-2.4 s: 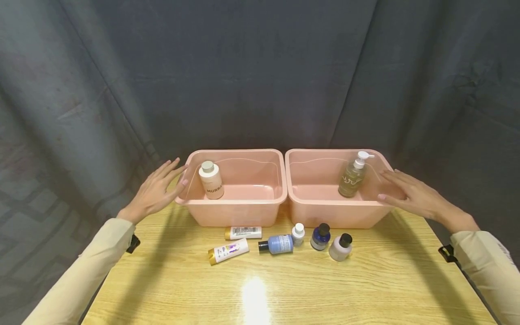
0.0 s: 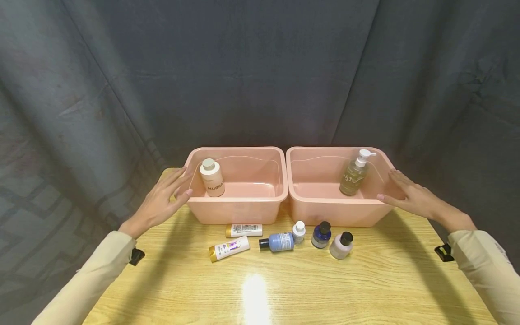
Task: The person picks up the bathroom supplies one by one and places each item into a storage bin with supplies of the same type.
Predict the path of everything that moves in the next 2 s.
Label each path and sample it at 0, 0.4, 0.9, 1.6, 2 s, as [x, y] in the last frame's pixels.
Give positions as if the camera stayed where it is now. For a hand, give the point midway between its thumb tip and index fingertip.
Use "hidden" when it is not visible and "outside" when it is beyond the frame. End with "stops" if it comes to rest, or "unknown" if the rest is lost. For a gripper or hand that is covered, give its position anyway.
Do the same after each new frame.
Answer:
left hand: [191, 184] [194, 187] [196, 191] [197, 194] unknown

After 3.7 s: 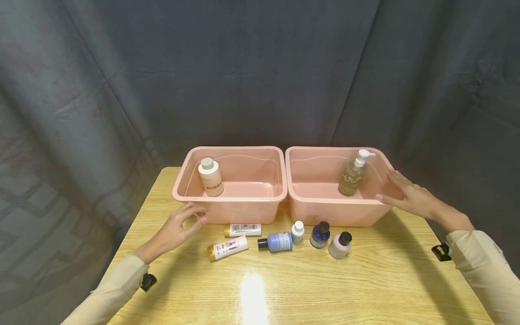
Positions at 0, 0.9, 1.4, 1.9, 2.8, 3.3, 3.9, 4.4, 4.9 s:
left hand: [207, 217] [213, 224] [217, 228] [220, 233] [221, 238] [225, 244] [224, 250] [224, 254] [224, 255]

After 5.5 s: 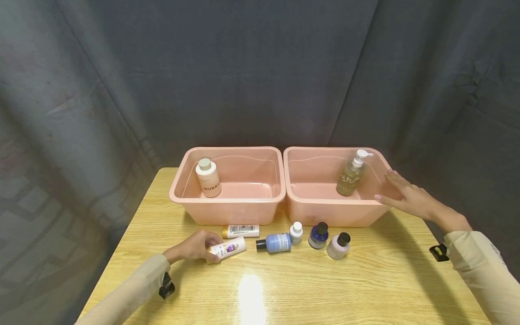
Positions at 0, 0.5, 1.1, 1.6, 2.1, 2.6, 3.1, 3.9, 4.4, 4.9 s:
white tube with gold cap and purple label: [226, 250] [225, 248] [224, 247] [224, 247] [225, 244] [227, 240] [230, 236] [232, 232] [234, 231] [239, 229]
left hand: [222, 256] [221, 253] [220, 251] [219, 250] [219, 247] [220, 241] [221, 237] [223, 232] [225, 229] [229, 228]

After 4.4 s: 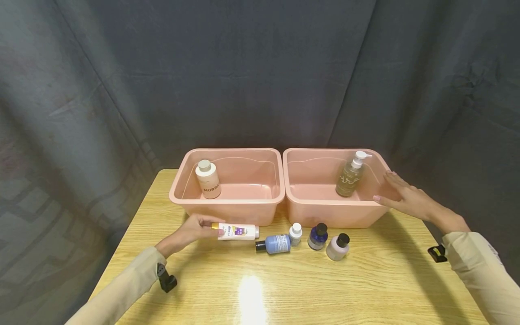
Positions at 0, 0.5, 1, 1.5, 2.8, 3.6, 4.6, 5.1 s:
white tube with gold cap and purple label: [233, 232] [238, 230] [242, 227] [244, 222] [252, 207] [260, 197] [277, 191] [281, 188]
left hand: [224, 230] [228, 229] [231, 225] [233, 219] [242, 203] [250, 194] [266, 186] [270, 185]

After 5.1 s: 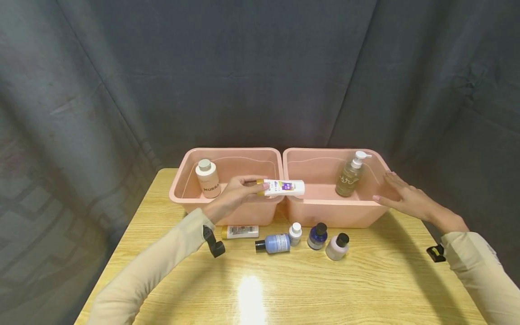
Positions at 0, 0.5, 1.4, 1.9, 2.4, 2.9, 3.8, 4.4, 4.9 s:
white tube with gold cap and purple label: [281, 188] [288, 187] [299, 184] [303, 180] [306, 179] [310, 178] stops
left hand: [270, 185] [278, 185] [290, 178] [293, 174] [298, 172] [303, 171] [308, 170] stops

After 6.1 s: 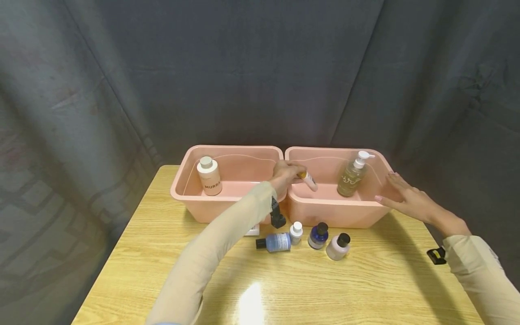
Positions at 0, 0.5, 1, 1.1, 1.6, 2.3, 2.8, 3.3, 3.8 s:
white tube with gold cap and purple label: [307, 180] [306, 174] [325, 195] stops
left hand: [310, 168] [307, 164] [305, 163] [306, 163] [305, 162] [303, 160] [305, 161] stops

